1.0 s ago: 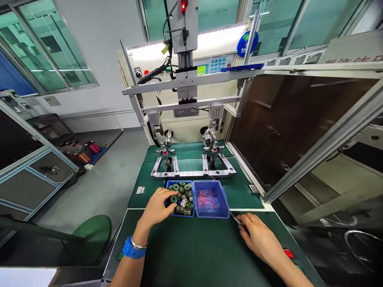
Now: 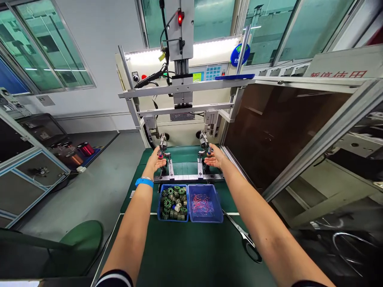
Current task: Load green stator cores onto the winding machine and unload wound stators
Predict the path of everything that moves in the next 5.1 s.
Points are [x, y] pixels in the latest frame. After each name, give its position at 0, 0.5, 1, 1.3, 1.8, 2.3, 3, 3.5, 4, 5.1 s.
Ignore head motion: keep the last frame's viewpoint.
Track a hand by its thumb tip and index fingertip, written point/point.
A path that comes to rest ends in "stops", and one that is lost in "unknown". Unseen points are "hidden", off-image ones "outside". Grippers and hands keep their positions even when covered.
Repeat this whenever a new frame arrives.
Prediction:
red wound stator: [160, 156] [157, 138] [156, 238] [175, 248] stops
copper wound stator: [209, 154] [205, 167] [192, 253] stops
green stator core: hidden hidden hidden [167, 203] [184, 206] [208, 143] [209, 151] stops
green stator core: hidden hidden hidden hidden [167, 204] [158, 191] [165, 194] [160, 151] [163, 156] [162, 155]
left hand: [160, 147]/[161, 155] [156, 134]/[160, 141] [162, 243]/[162, 232] [180, 268]/[178, 243] [169, 207]/[169, 200] [158, 193]/[156, 186] [169, 198]/[168, 189] [159, 152]/[159, 148] [162, 157]/[163, 155] [157, 153]/[156, 151]
right hand: [209, 145]/[206, 153] [206, 161]/[199, 165] [202, 271]/[188, 243] [168, 210]/[167, 198] [184, 213]/[180, 202] [207, 144]/[209, 142] [209, 155]/[209, 154] [209, 156]/[209, 155] [209, 165]/[210, 159] [179, 201]/[181, 202]

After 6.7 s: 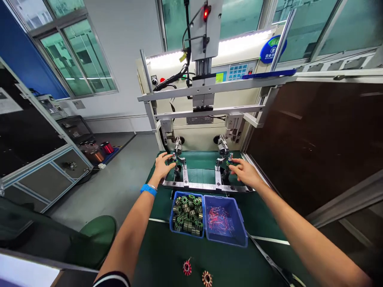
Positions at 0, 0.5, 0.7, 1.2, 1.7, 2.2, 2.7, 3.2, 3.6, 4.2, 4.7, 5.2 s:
copper wound stator: [207, 279] [207, 279] [207, 279] [206, 276] [196, 218] [197, 224] [198, 226] [186, 211] [185, 208] [202, 231] [204, 233] [199, 224]
small blue and white plug tool: hidden hidden hidden hidden [202, 217] [204, 223] [206, 226] [238, 207] [193, 216] hidden hidden hidden
left hand: [173, 163]/[171, 158] [124, 253]/[128, 249] [126, 254]/[126, 245] [165, 217]/[164, 204] [196, 221]/[195, 210] [197, 222]/[198, 217] [196, 220]/[201, 220] [188, 208]/[188, 205] [182, 209]/[186, 203] [201, 231]/[198, 220] [202, 231]/[200, 220] [199, 232]/[194, 210]

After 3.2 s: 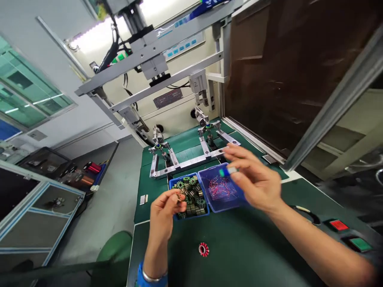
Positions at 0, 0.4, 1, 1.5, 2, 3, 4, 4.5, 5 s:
copper wound stator: [180, 200] [177, 198] [202, 213] [202, 215] [195, 208] [196, 211] [205, 222] [198, 214] [207, 214]
small blue and white plug tool: [227, 171] [192, 203] stops
black-handled scissors: [293, 209] [293, 209] [293, 209] [293, 209] [293, 209] [293, 209] [293, 209] [291, 214] [289, 221]
left hand: [180, 196]/[182, 192] [173, 200]/[177, 192] [199, 214]/[196, 203] [201, 214]/[197, 202] [198, 217]/[188, 195] [202, 213]/[204, 201] [208, 213]/[214, 220] [196, 207]/[203, 211] [205, 202]/[210, 209]
right hand: [221, 180]/[219, 178] [199, 199]/[197, 194] [209, 196]/[207, 196] [202, 209]/[198, 211] [206, 214]/[204, 213] [203, 208]/[202, 212] [205, 203]/[206, 205] unknown

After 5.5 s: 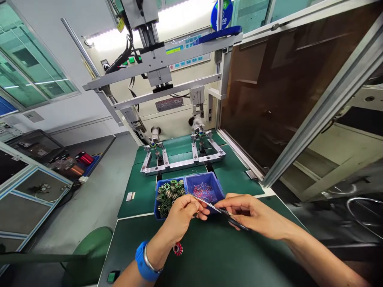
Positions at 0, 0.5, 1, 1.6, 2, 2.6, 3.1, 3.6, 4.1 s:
red wound stator: [178, 249] [178, 249] [178, 249] [182, 249] [181, 204] [181, 212] [152, 195] [163, 201] [186, 215]
copper wound stator: [196, 214] [200, 212] [176, 224] [151, 236] [151, 236] [150, 235] [150, 234] hidden hidden
small blue and white plug tool: hidden hidden [174, 204] [174, 204] [179, 205] [188, 208] hidden hidden hidden
black-handled scissors: [223, 212] [226, 212] [266, 219] [257, 215] stops
left hand: [201, 204]/[201, 210] [206, 203]/[204, 208] [156, 227]/[162, 235] [147, 233]/[146, 224] [179, 202]/[180, 192] [179, 206]/[179, 206] [147, 194]/[150, 189] [159, 201]/[159, 198] [183, 212]/[181, 209]
right hand: [224, 217]/[213, 211] [227, 216]/[219, 214] [263, 223]/[260, 213] [176, 258]/[174, 245] [181, 207]/[179, 199] [195, 206]/[191, 203] [170, 207]/[167, 204] [175, 210]/[172, 201] [191, 201]/[191, 203]

